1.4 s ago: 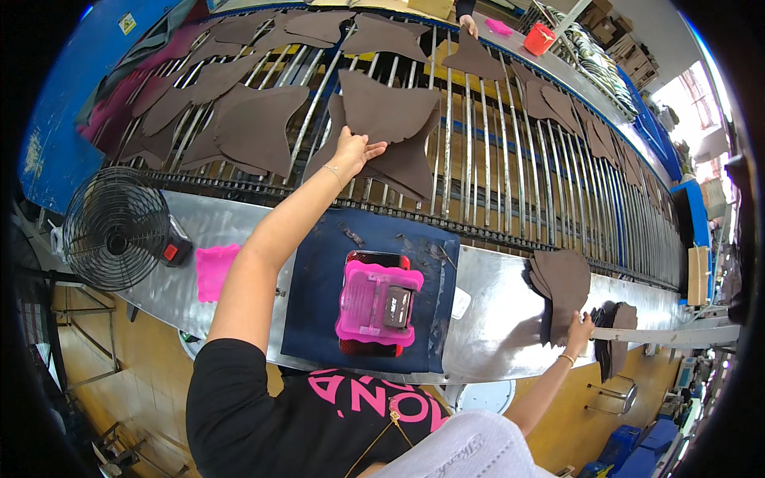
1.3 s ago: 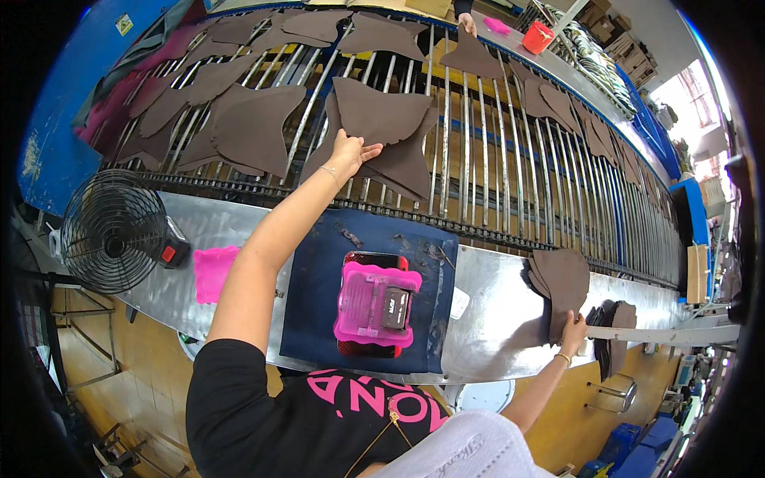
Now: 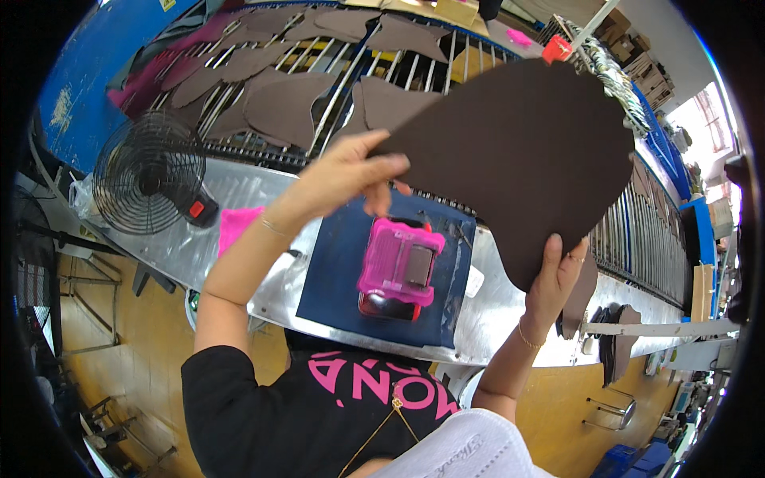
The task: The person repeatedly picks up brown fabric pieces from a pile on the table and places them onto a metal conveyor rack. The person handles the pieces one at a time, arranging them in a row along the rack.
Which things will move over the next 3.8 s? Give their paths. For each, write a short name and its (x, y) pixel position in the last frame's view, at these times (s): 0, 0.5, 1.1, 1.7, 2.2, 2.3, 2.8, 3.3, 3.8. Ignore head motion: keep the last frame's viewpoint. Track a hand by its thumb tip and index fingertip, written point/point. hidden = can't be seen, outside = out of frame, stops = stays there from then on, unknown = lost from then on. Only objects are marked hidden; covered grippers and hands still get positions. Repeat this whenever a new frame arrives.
brown scalloped fabric piece: (526, 153) (386, 172) (513, 311) (543, 203) (343, 64) (338, 61) (336, 64) (350, 58) (350, 58)
left hand: (404, 162)/(404, 145) (246, 177)/(250, 169) (410, 270)/(412, 261) (498, 175)/(497, 165) (323, 83)/(323, 79) (321, 80)/(321, 77) (320, 66)/(316, 74) (332, 76)/(327, 63) (303, 142)/(300, 123)
right hand: (555, 236)/(566, 216) (431, 253)/(435, 244) (526, 329)/(528, 323) (638, 207)/(640, 189) (602, 266)/(605, 264) (598, 278)/(601, 277) (591, 292)/(592, 293) (572, 312)/(583, 315) (567, 310)/(578, 313)

